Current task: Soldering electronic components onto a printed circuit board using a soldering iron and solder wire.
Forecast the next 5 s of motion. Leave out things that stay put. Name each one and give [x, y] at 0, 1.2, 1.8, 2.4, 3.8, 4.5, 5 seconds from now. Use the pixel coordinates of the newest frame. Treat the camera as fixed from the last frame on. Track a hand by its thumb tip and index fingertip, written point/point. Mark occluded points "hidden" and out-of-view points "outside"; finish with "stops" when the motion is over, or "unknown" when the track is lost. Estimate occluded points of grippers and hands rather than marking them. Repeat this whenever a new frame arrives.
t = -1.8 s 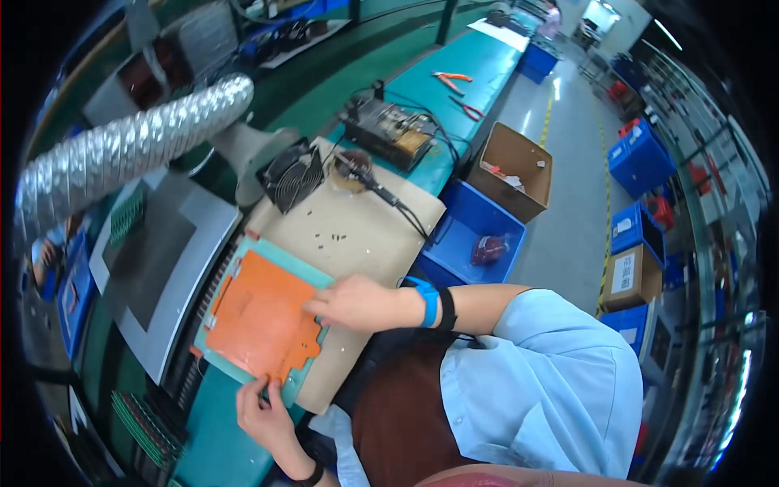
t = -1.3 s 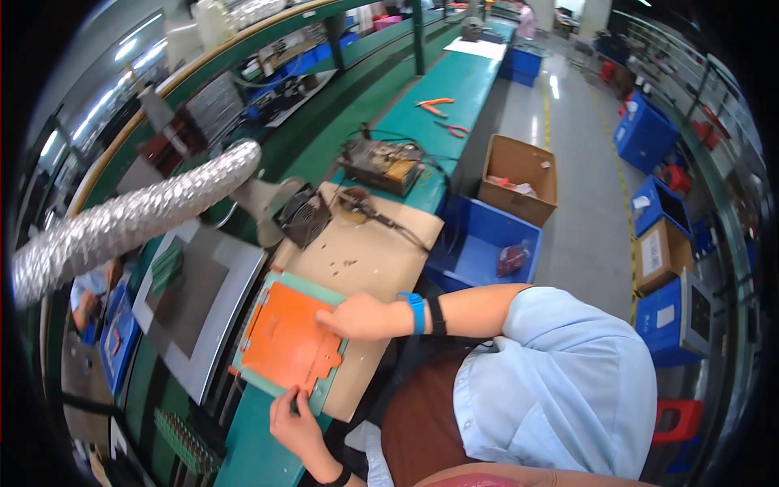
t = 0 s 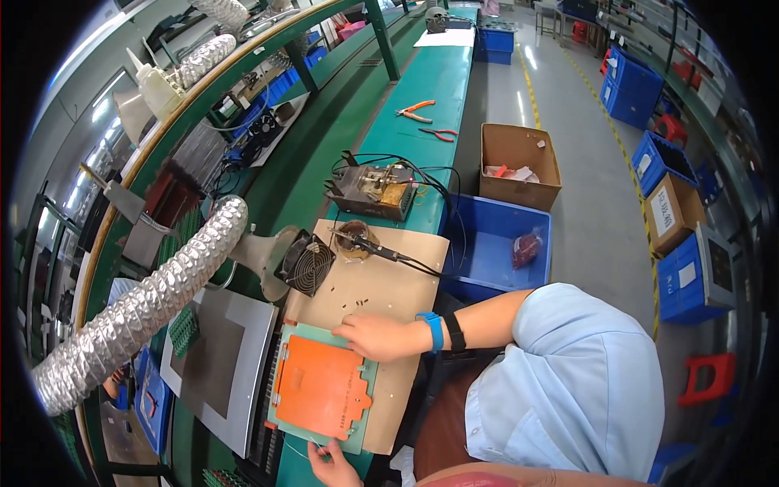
green circuit board fixture with orange lid: [321, 387] [327, 416] [328, 388] [331, 387] [317, 391] stops
thin silver solder wire: [296, 450] outside [256, 472] [302, 448] [409, 464] [297, 480] [318, 458]
left hand: [329, 442]/[303, 442] [343, 471]/[328, 465] [329, 447]/[285, 449] [355, 441]/[322, 433] [406, 468]/[393, 461] [347, 436]/[341, 436] [366, 424]/[357, 420]
right hand: [352, 346]/[338, 333] [347, 362]/[331, 370] [372, 321]/[346, 322] [355, 347]/[330, 337] [365, 336]/[382, 340] [370, 402]/[383, 405] [374, 407]/[382, 410]

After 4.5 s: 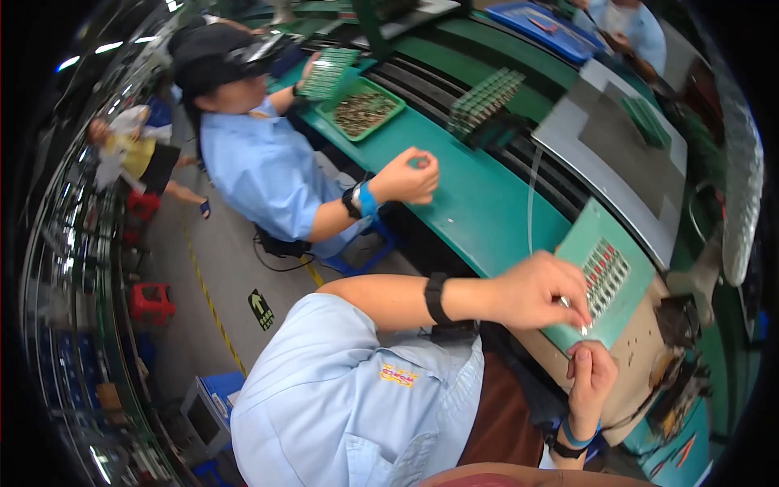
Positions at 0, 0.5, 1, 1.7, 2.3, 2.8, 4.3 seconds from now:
thin silver solder wire: [531, 219] [536, 246] [502, 261] [515, 240] [549, 246] [527, 206] [570, 157]
black-handled soldering iron: [666, 367] [666, 367] [666, 367] [666, 367] [666, 367] [666, 367] [631, 305]
left hand: [578, 326]/[582, 321] [571, 341]/[583, 338] [570, 331]/[582, 330] [575, 292]/[588, 288] [595, 321]/[598, 318] [563, 253]/[567, 249] [588, 192]/[594, 186]
right hand: [581, 346]/[568, 354] [575, 348]/[566, 353] [578, 353]/[572, 358] [599, 369]/[591, 375] [598, 344]/[595, 348] [642, 369]/[636, 349] [609, 317]/[630, 309]

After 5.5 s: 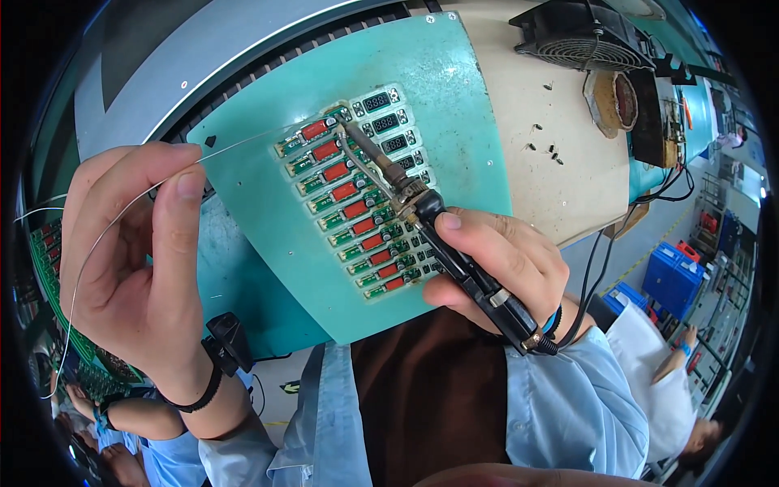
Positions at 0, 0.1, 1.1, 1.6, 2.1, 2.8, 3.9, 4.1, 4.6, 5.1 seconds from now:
thin silver solder wire: [97, 241] [97, 238] [106, 239] [121, 262] [126, 249] [132, 270] [149, 264] [146, 272] [147, 272] [161, 272]
black-handled soldering iron: [438, 226] [438, 225] [444, 225] [448, 246] [441, 238] [457, 254] [446, 259] [446, 258] [460, 267] [450, 269]
left hand: [180, 168]/[174, 147] [182, 168]/[175, 148] [181, 175]/[182, 150] [201, 194]/[198, 175] [209, 186]/[209, 166] [207, 199]/[201, 181] [224, 202]/[229, 182] [220, 202]/[224, 181] [210, 212]/[209, 192] [231, 211]/[234, 195]
right hand: [424, 304]/[443, 216] [424, 300]/[443, 216] [432, 308]/[458, 225] [436, 307]/[458, 244] [430, 307]/[451, 237] [442, 325]/[467, 253] [437, 306]/[451, 256] [438, 316]/[459, 256] [446, 329]/[469, 267] [440, 324]/[460, 266]

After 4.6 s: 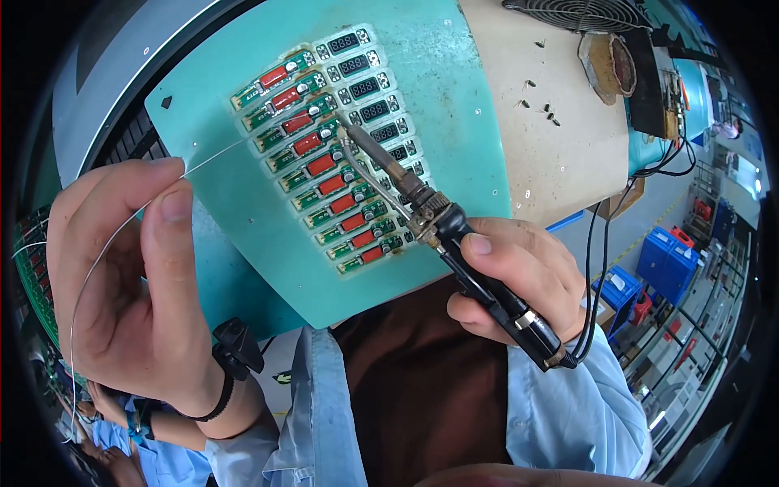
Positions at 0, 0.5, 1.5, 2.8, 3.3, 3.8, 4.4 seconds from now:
thin silver solder wire: [94, 263] [111, 262] [109, 264] [119, 274] [134, 290] [140, 288] [146, 291]
black-handled soldering iron: [453, 235] [442, 235] [455, 244] [441, 257] [449, 270] [439, 270] [458, 276]
left hand: [158, 189]/[156, 166] [184, 188]/[185, 169] [176, 193]/[177, 173] [195, 203]/[195, 184] [206, 217]/[208, 197] [216, 213]/[217, 196] [219, 220]/[219, 198]
right hand: [440, 315]/[464, 239] [432, 309]/[453, 238] [438, 308]/[462, 251] [432, 325]/[451, 265] [441, 323]/[456, 278] [432, 324]/[445, 278] [443, 324]/[458, 285]

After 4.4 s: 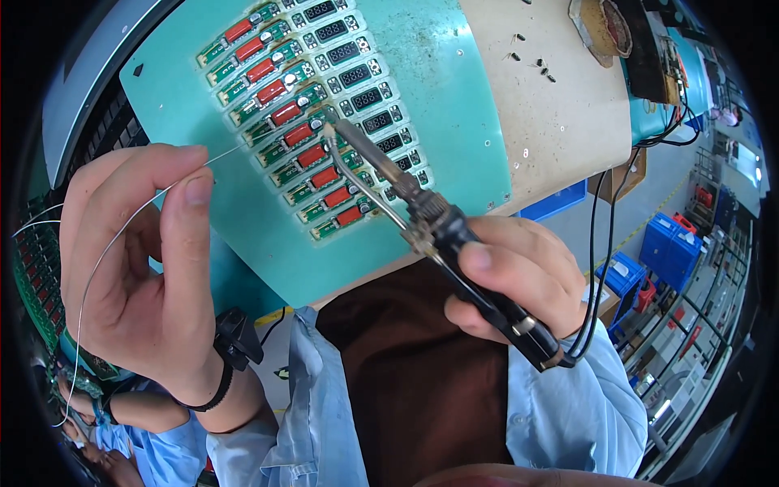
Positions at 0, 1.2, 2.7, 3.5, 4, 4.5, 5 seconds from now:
thin silver solder wire: [101, 254] [112, 261] [115, 261] [121, 276] [134, 250] [144, 272] [156, 275]
black-handled soldering iron: [453, 239] [447, 255] [470, 253] [441, 270] [457, 259] [466, 274] [458, 275]
left hand: [180, 180]/[179, 155] [191, 191]/[189, 170] [194, 189]/[192, 167] [197, 204]/[195, 183] [218, 188]/[221, 164] [217, 207]/[217, 183] [241, 210]/[240, 191]
right hand: [439, 299]/[452, 245] [439, 318]/[454, 266] [449, 320]/[471, 267] [432, 331]/[445, 284] [451, 322]/[465, 270] [455, 329]/[474, 283] [450, 328]/[467, 285]

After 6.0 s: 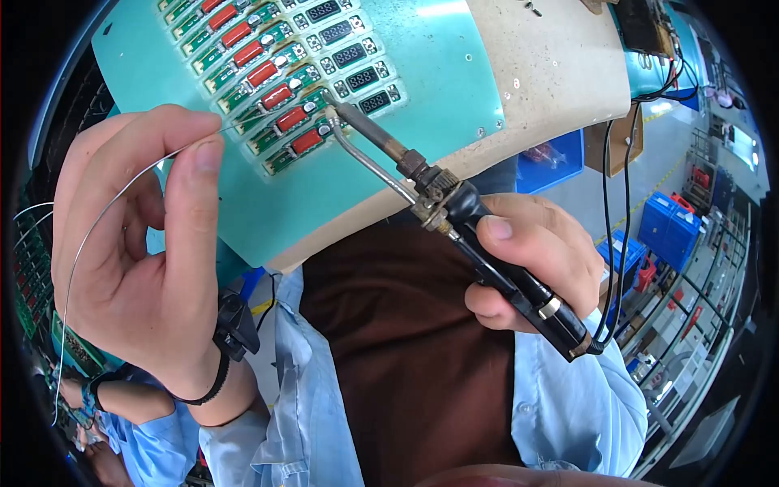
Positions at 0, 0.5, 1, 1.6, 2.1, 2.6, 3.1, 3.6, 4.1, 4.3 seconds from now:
thin silver solder wire: [91, 228] [108, 217] [108, 226] [112, 220] [108, 226] [109, 229] [118, 222] [117, 218] [115, 223] [91, 238]
black-handled soldering iron: [464, 213] [459, 221] [455, 224] [450, 226] [449, 227] [484, 235] [455, 223] [455, 222] [484, 228] [499, 220]
left hand: [183, 150]/[180, 127] [202, 152]/[202, 127] [204, 158]/[205, 128] [218, 150]/[217, 125] [210, 154]/[213, 126] [211, 153]/[210, 130] [223, 148]/[226, 125] [221, 144]/[222, 119] [208, 146]/[207, 121] [189, 159]/[182, 139]
right hand: [448, 292]/[475, 225] [449, 296]/[471, 234] [448, 296]/[469, 238] [443, 298]/[464, 241] [444, 297]/[465, 240] [470, 318]/[501, 253] [449, 297]/[471, 238] [449, 305]/[472, 231] [466, 315]/[498, 242] [480, 317]/[514, 236]

